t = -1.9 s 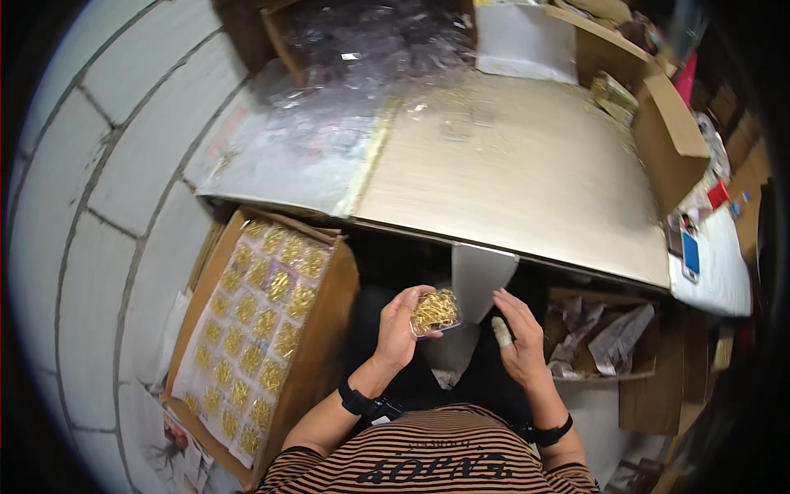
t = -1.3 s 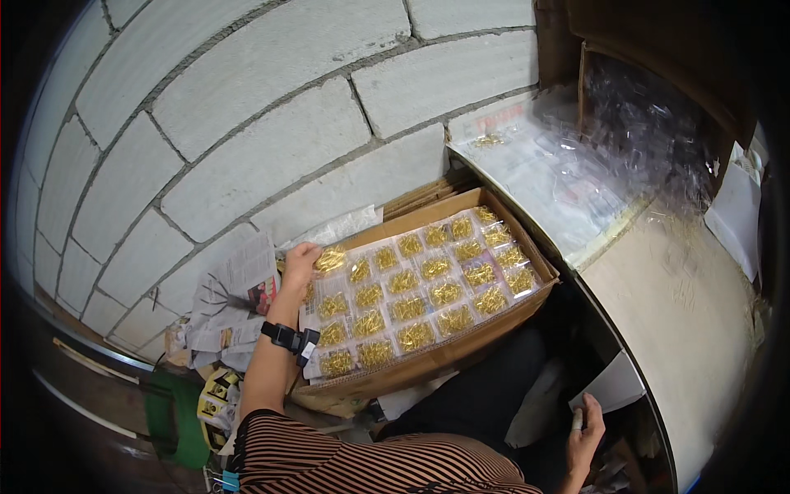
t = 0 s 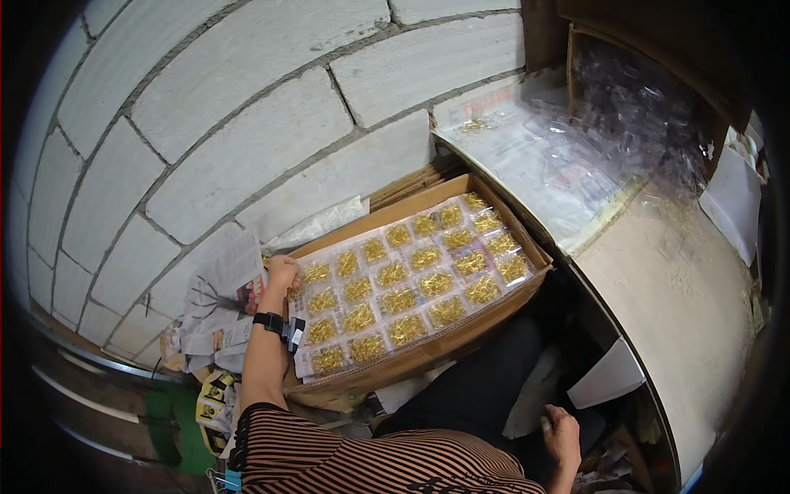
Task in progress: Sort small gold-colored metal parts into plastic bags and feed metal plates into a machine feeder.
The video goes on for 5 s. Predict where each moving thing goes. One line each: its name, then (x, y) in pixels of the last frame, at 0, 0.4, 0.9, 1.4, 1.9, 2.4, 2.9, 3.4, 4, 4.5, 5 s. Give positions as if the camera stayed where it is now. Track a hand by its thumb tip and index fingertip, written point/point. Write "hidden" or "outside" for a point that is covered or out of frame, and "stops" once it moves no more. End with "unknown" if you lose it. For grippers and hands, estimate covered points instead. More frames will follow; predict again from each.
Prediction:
clear plastic box of gold pins: (294, 284) (295, 284) hidden hidden hidden hidden hidden hidden hidden (335, 277) (335, 277)
clear plastic box of gold pins: (675, 247) (675, 247) (675, 247) (675, 247) (675, 247) (667, 229) (663, 255) (654, 292) (544, 399) (563, 405) (559, 407)
left hand: (297, 267)/(299, 266) (299, 281)/(300, 286) (324, 269)/(316, 246) (337, 279)/(330, 258) (381, 232)/(388, 228) (643, 238)/(634, 237) (607, 217)/(613, 214) (626, 248)/(633, 245) (542, 374)/(543, 389) (564, 375)/(566, 390) (551, 379)/(551, 397)
right hand: (546, 422)/(549, 409) (542, 421)/(546, 407) (545, 423)/(549, 409) (546, 423)/(550, 411) (640, 415)/(657, 401) unknown

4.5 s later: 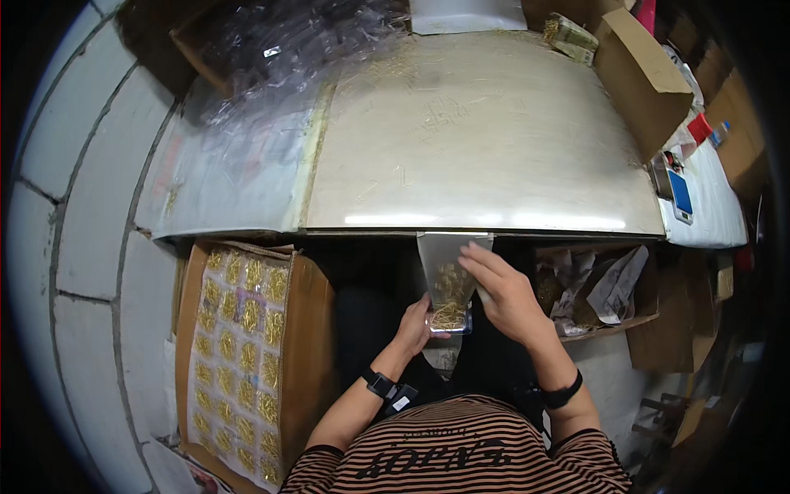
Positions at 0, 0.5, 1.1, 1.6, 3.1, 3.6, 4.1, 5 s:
clear plastic box of gold pins: (449, 320) (442, 335) (426, 346) (399, 334) (400, 333) (387, 315) (408, 314) (393, 334)
left hand: (427, 292)/(446, 296) (419, 307)/(440, 315) (404, 294)/(429, 302) (390, 324)/(400, 318) (375, 328)/(385, 323) (368, 302)/(385, 296) (387, 301)/(404, 291) (383, 320)/(392, 320)
right hand: (482, 281)/(466, 260) (449, 351)/(432, 333) (434, 347)/(423, 313) (497, 156)/(499, 124) (591, 156)/(601, 143) (458, 221)/(453, 197) (420, 349)/(410, 336) (489, 196)/(501, 171)

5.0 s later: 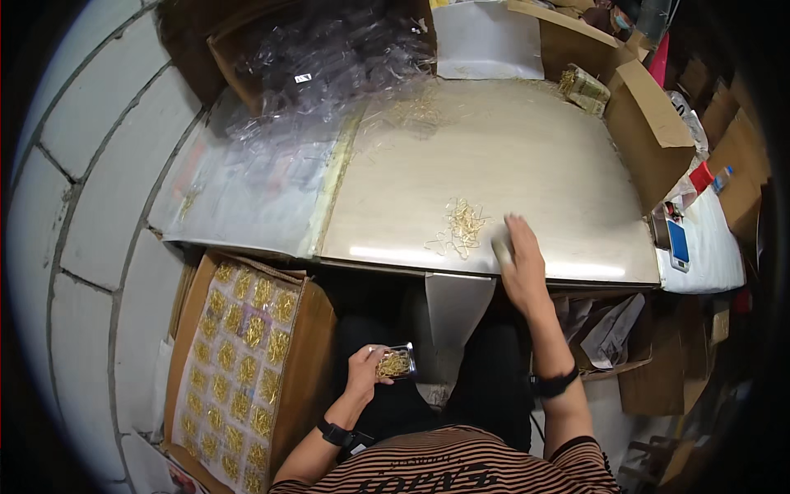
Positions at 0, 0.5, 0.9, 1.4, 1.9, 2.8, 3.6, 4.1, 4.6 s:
clear plastic box of gold pins: (395, 362) (445, 355) (437, 369) (428, 363) (431, 354) (432, 353) (438, 354) (442, 350) (442, 361)
loose gold pins: (462, 228) (449, 331) hidden hidden hidden hidden hidden hidden hidden
left hand: (384, 348)/(392, 349) (428, 330)/(444, 330) (423, 346)/(437, 354) (418, 333)/(436, 338) (421, 337)/(433, 332) (417, 336)/(433, 333) (428, 343)/(434, 331) (428, 339)/(436, 330) (435, 349)/(444, 340)
right hand: (497, 241)/(510, 218) (467, 327)/(458, 306) (479, 369)/(470, 355) (436, 371)/(432, 340) (435, 375)/(435, 343) (442, 367)/(441, 344) (440, 370)/(444, 336) (440, 362)/(448, 326) (450, 338)/(449, 337)

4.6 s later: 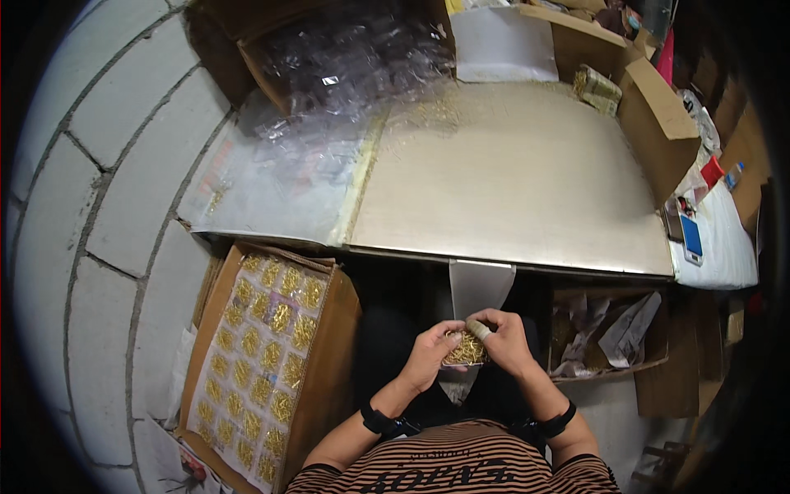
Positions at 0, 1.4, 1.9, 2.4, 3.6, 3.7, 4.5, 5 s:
clear plastic box of gold pins: (464, 347) (447, 329) (453, 335) (456, 340) (453, 329) (452, 329) (460, 339) (451, 341)
left hand: (457, 335)/(466, 327) (416, 311)/(442, 307) (439, 323)/(448, 316) (445, 327)/(456, 322) (430, 317)/(445, 311) (430, 317)/(445, 311) (435, 322)/(454, 320) (430, 320)/(452, 319)
right hand: (472, 325)/(471, 324) (509, 326)/(510, 313) (473, 357)/(473, 343) (478, 351)/(479, 341) (461, 357)/(468, 340) (460, 356)/(467, 340) (473, 346)/(475, 309) (461, 346)/(456, 317)

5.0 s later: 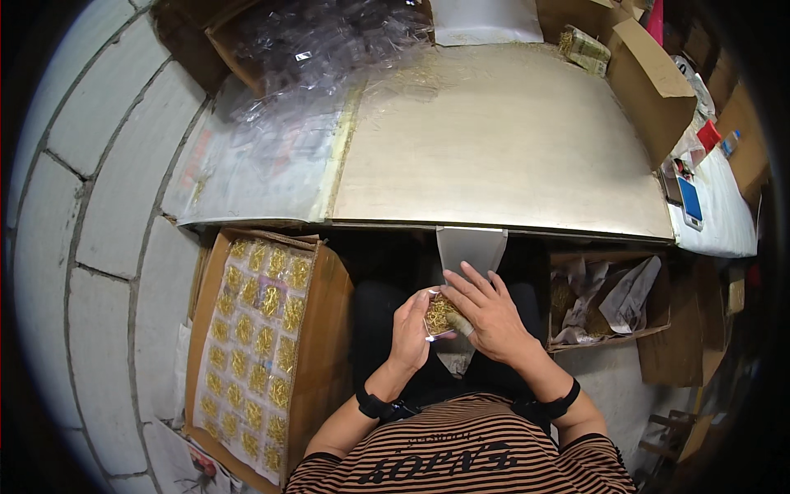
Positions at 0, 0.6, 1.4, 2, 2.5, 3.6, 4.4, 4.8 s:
clear plastic box of gold pins: (441, 314) (433, 304) (418, 312) (466, 132) (373, 181) stops
newspaper sheet: (186, 461) (186, 461) (186, 461) (186, 461) (189, 456) (196, 360) (196, 369) (205, 377)
dark pronged hand tool: (200, 473) (200, 473) (200, 473) (200, 473) (201, 465) (223, 482) (196, 479) (196, 479)
left hand: (420, 292)/(443, 289) (406, 284)/(430, 278) (390, 297)/(410, 289) outside (226, 457)/(213, 447) (227, 484)/(212, 476) (208, 430)/(194, 408) (257, 480)/(230, 461)
right hand: (455, 317)/(447, 287) (456, 321)/(447, 284) (454, 286)/(447, 279) (487, 115)/(485, 119) (268, 400)/(274, 403) (281, 249)/(287, 251) (289, 261)/(284, 247) (301, 286)/(293, 278)

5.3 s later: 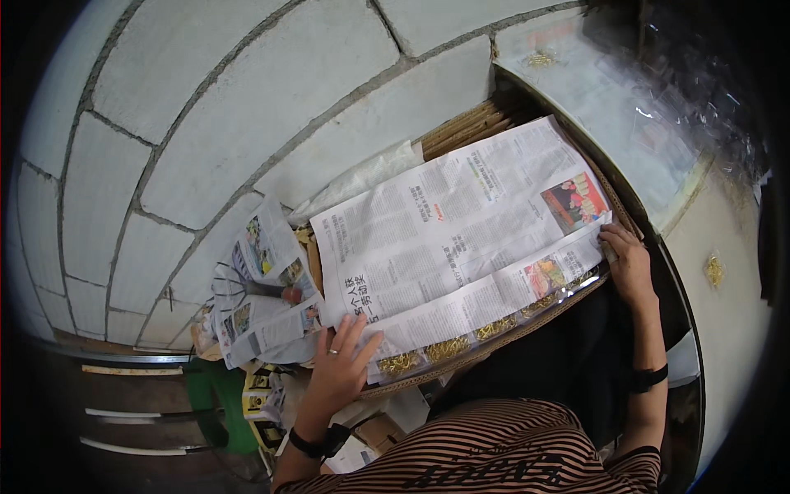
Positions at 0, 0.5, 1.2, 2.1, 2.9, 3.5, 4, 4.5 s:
clear plastic box of gold pins: (713, 270) (713, 270) (713, 270) (705, 253) (605, 230) hidden hidden hidden
newspaper sheet: (459, 247) (452, 257) (472, 255) (503, 240) (503, 240) hidden hidden hidden
left hand: (364, 366)/(374, 338) (384, 389)/(383, 377) (390, 310)/(378, 271) (524, 320)/(538, 276) (440, 329)/(444, 301) (447, 185)/(463, 187) (640, 412)/(650, 406) (735, 305)/(738, 292)
right hand: (607, 249)/(605, 237) (593, 238)/(589, 216) (592, 243)/(593, 221) (714, 263)/(712, 259) (617, 219)/(612, 216) (666, 347)/(675, 340) (653, 449)/(663, 442) unknown

